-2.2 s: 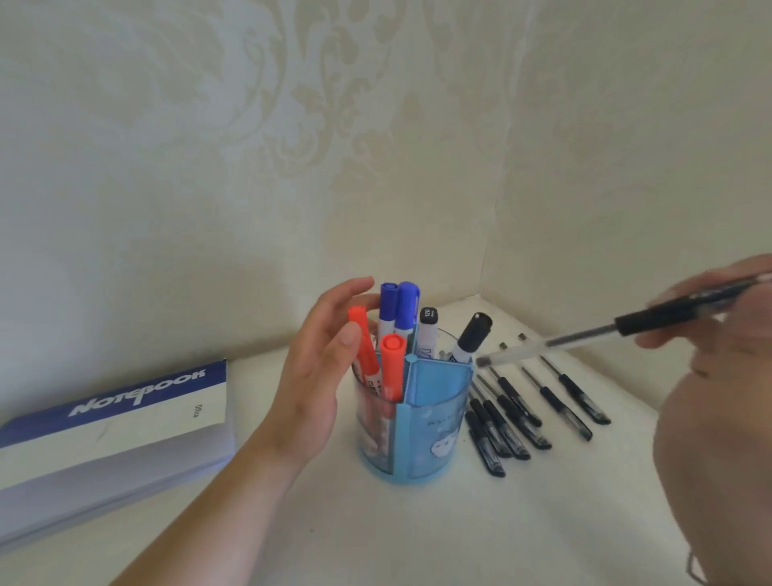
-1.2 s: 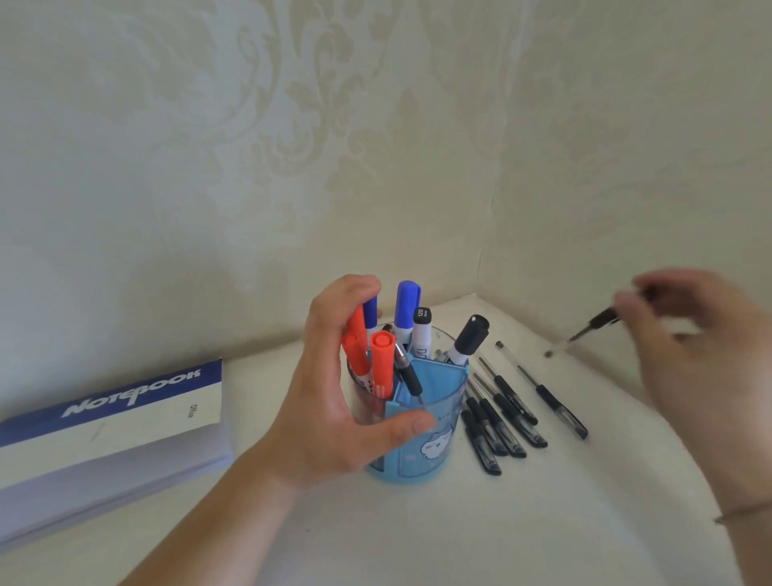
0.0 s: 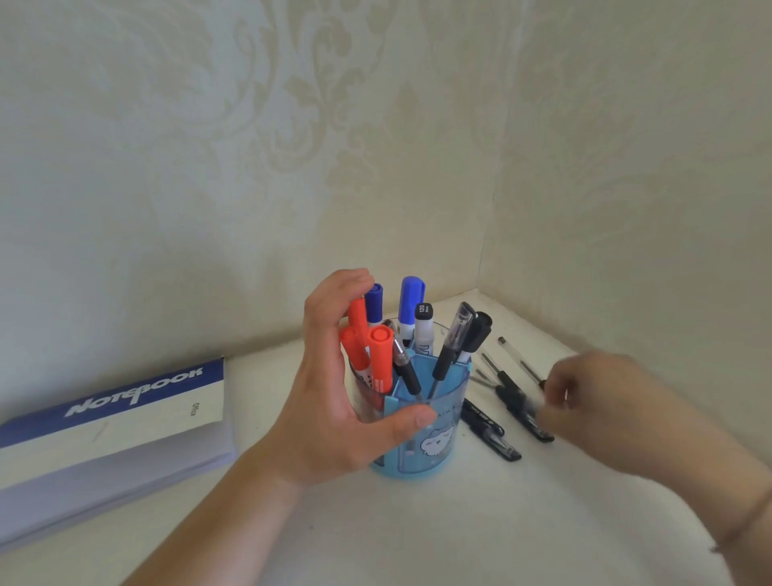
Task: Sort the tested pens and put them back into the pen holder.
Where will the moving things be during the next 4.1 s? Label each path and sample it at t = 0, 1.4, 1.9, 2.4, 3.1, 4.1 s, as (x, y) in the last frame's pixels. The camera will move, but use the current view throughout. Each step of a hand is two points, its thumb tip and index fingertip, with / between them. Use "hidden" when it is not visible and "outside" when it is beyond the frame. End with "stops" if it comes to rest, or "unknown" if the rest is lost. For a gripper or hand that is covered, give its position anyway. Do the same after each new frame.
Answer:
black gel pen: (534, 376) (556, 397) (646, 304) (458, 373) (458, 373) hidden
black gel pen: (511, 394) (462, 367) (462, 367) hidden hidden hidden
black gel pen: (521, 414) (521, 414) (521, 414) (521, 414) (571, 327) (429, 346)
left hand: (428, 404)/(377, 280) (429, 402)/(384, 285) (430, 401)/(387, 283) (430, 403)/(387, 286) (428, 368)/(383, 279) (431, 374)/(393, 285)
right hand: (535, 409)/(554, 413) (566, 413)/(591, 422) (713, 278)/(676, 260) (516, 348)/(495, 314) (590, 298)/(604, 294) (518, 324)/(518, 275)

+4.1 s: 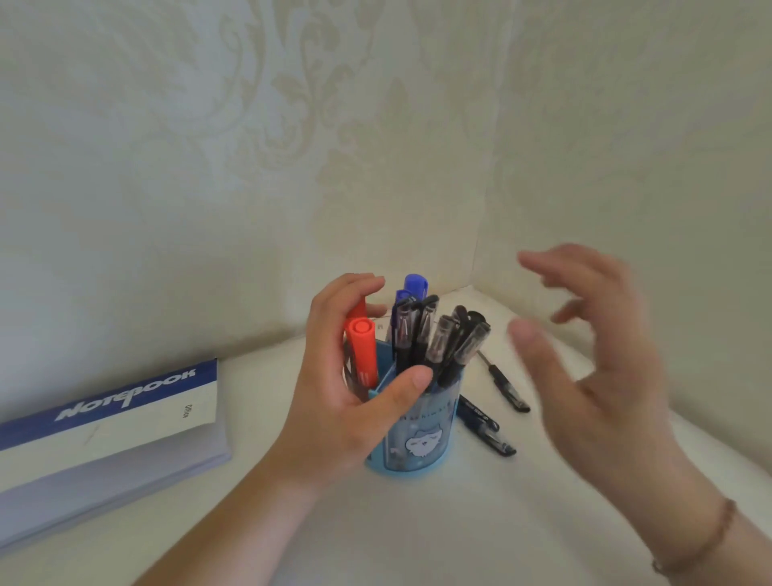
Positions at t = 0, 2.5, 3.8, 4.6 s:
black gel pen: (501, 381) (501, 381) (548, 306) (419, 359)
black gel pen: (485, 434) (465, 350) (425, 366) hidden
left hand: (424, 370)/(384, 281) (399, 366)/(374, 284) (418, 367)/(378, 283) (407, 357)/(359, 270)
right hand: (508, 319)/(508, 270) (522, 355)/(526, 329) (624, 270)/(624, 231) (431, 365)/(433, 261)

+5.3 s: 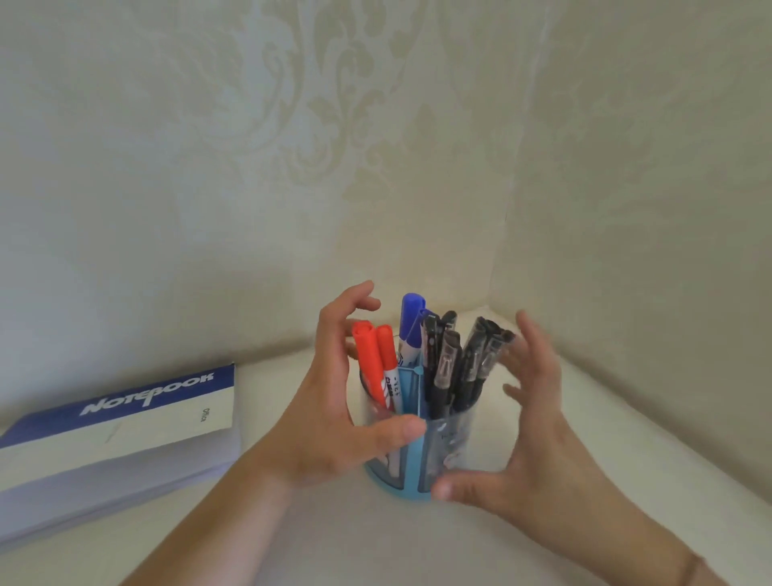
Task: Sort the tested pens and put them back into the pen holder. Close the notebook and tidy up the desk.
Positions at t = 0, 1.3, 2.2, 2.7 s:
blue pen holder: (417, 437) (497, 298) stops
blue and white notebook: (117, 439) (117, 439) outside (425, 385)
left hand: (421, 420)/(377, 287) (467, 325)/(453, 299) (281, 560)/(376, 551) (392, 424)/(369, 384)
right hand: (425, 496)/(513, 303) (495, 355)/(509, 320) (475, 555)/(441, 500) (467, 394)/(447, 365)

